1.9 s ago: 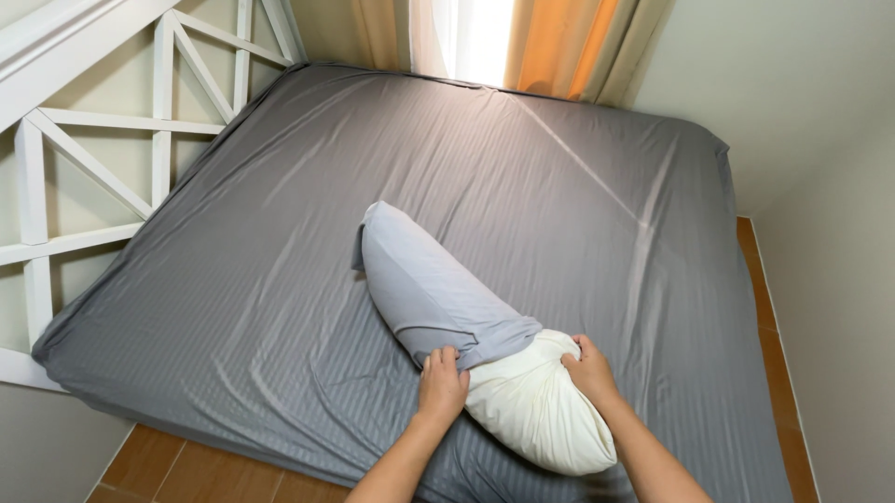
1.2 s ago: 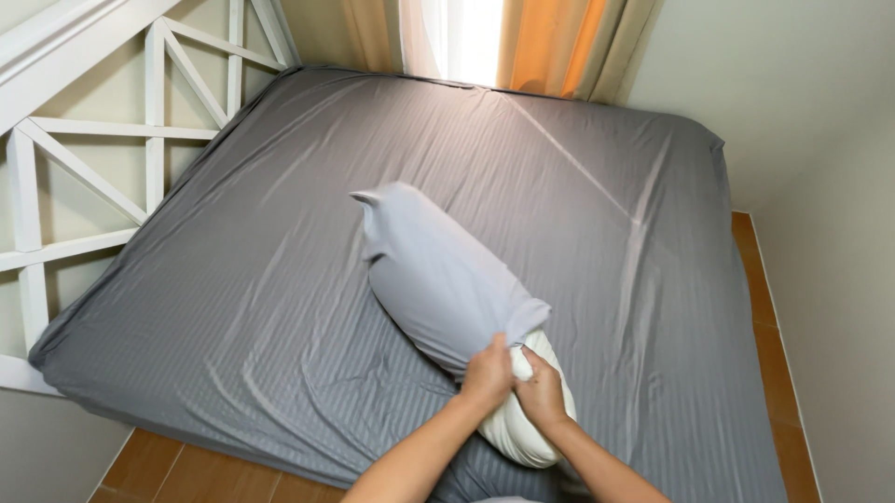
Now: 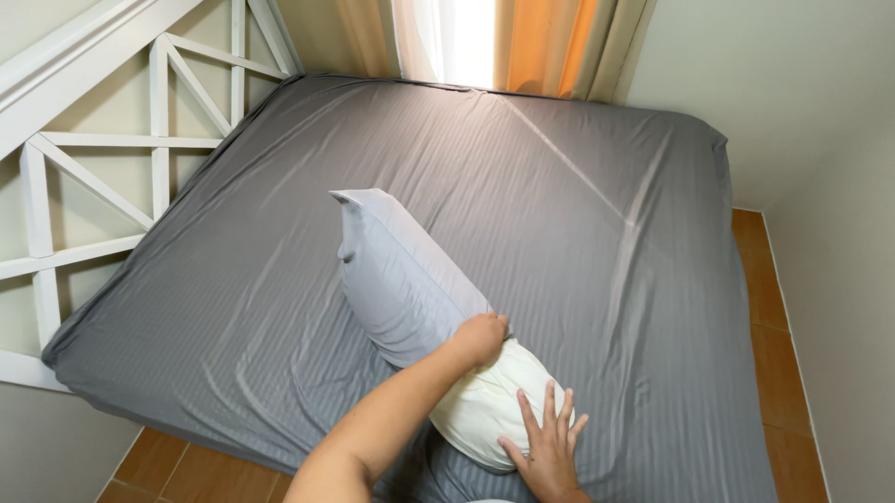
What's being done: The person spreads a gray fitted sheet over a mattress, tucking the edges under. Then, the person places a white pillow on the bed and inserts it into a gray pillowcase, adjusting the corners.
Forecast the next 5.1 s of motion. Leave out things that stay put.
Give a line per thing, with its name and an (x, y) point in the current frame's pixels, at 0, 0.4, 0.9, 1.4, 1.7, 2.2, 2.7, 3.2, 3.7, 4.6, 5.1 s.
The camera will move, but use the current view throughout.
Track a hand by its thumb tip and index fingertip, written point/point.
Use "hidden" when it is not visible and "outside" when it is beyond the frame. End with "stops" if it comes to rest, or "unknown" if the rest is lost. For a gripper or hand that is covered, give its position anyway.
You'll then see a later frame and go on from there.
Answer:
white pillow: (492, 402) (482, 397) (520, 431) (525, 393) (509, 444) (513, 443) (514, 432) (515, 437) (502, 427) (485, 437) (491, 420)
gray pillowcase: (408, 284) (399, 273) (440, 297) (444, 277) (445, 289) (447, 313) (440, 310) (435, 327) (414, 290) (422, 300) (438, 293)
left hand: (496, 336)/(498, 329) (491, 337)/(478, 328) (537, 366)/(532, 364) (483, 367)/(477, 366) (514, 363)/(511, 364) (456, 425)/(459, 416) (455, 409)/(449, 400) (421, 432)/(424, 419) (487, 392)/(481, 388) (509, 379)/(520, 359) (483, 376)/(480, 370)
right hand: (501, 434)/(515, 385) (511, 412)/(500, 373) (520, 377)/(519, 360) (545, 405)/(572, 358) (520, 391)/(539, 356) (566, 413)/(582, 394) (446, 485)/(489, 435) (495, 433)/(508, 411) (513, 373)/(521, 357) (512, 385)/(516, 359) (513, 383)/(526, 362)

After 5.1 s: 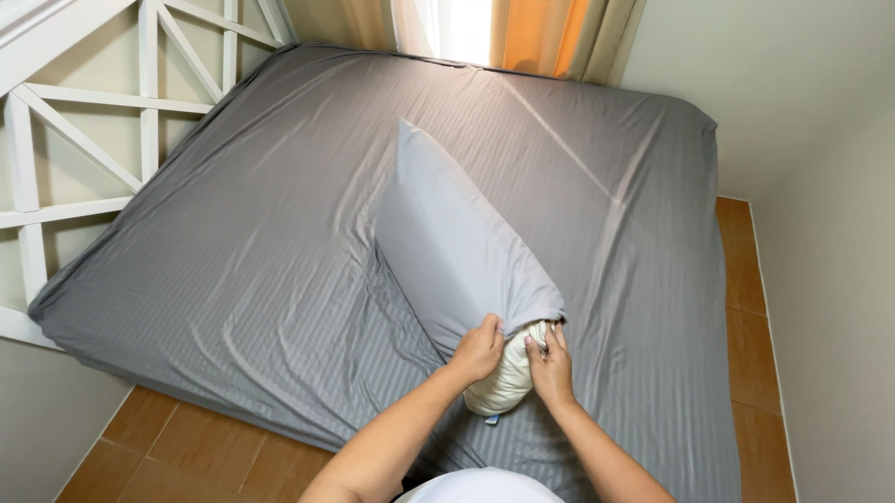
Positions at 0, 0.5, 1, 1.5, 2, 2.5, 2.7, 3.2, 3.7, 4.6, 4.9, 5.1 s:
white pillow: (506, 373) (494, 371) (436, 335) (417, 328) (434, 318) (409, 303) (435, 326) (427, 304) (393, 300) (404, 333) (384, 331) (399, 338)
gray pillowcase: (459, 249) (454, 244) (402, 210) (395, 207) (408, 209) (410, 192) (395, 216) (384, 232) (355, 229) (345, 238) (337, 234) (350, 237)
left hand: (501, 329)/(498, 324) (473, 315)/(477, 302) (443, 257)/(444, 242) (439, 244)/(441, 236) (437, 253)/(438, 230) (412, 203)/(423, 210) (425, 229)/(436, 239) (423, 197)/(428, 200) (393, 181)/(403, 181) (419, 201)/(429, 213) (403, 185)/(415, 197) (412, 201)/(423, 212)
right hand: (529, 338)/(541, 319) (531, 338)/(544, 319) (469, 295)/(498, 268) (481, 251)/(483, 252) (495, 239)/(495, 246) (447, 228)/(436, 233) (424, 267)/(435, 249) (433, 256)/(437, 228) (409, 244)/(421, 209) (401, 265)/(399, 243) (405, 252)/(409, 229) (420, 249)/(432, 251)

